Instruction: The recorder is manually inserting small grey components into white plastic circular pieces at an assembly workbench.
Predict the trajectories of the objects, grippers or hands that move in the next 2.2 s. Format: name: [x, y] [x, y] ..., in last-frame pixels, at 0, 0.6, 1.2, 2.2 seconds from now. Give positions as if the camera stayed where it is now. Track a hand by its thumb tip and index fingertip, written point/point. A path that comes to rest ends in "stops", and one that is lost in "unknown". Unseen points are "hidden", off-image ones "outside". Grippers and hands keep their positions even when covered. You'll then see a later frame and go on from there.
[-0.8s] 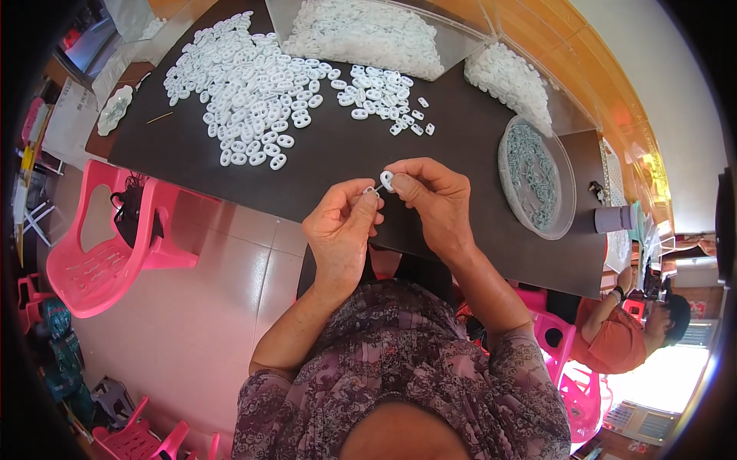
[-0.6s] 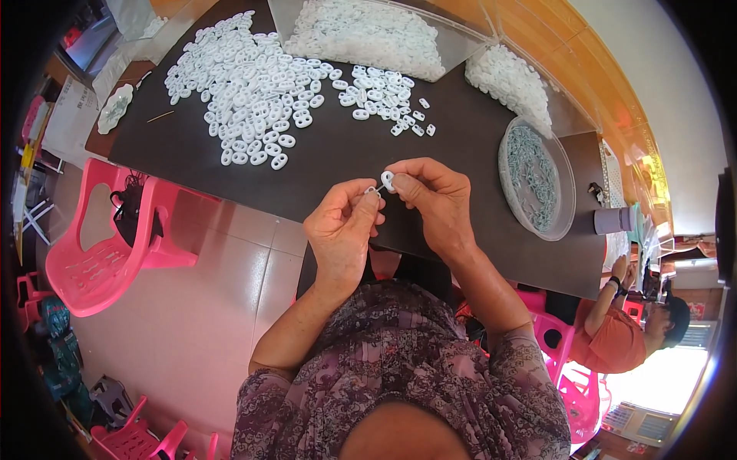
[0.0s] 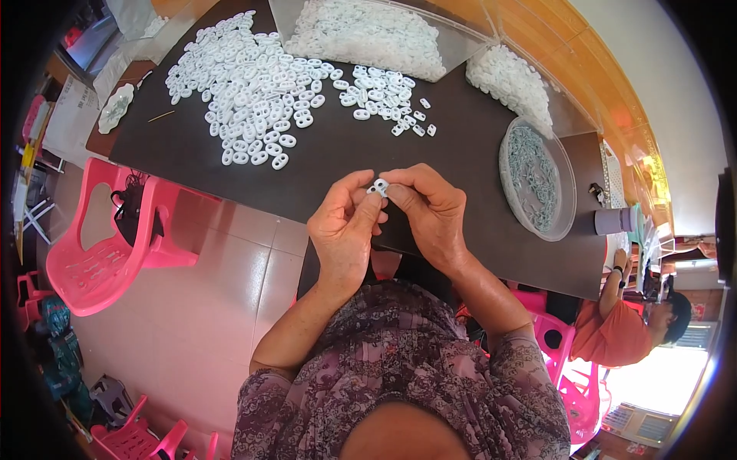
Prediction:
white oval two-hole plastic shell: [381, 186] [387, 188] [401, 189] [397, 200]
left hand: [375, 193]/[376, 179] [381, 190]/[382, 172] [388, 190]/[393, 179] [387, 203]/[393, 187]
right hand: [396, 189]/[388, 179] [400, 197]/[395, 181] [409, 203]/[410, 182] [398, 209]/[408, 187]

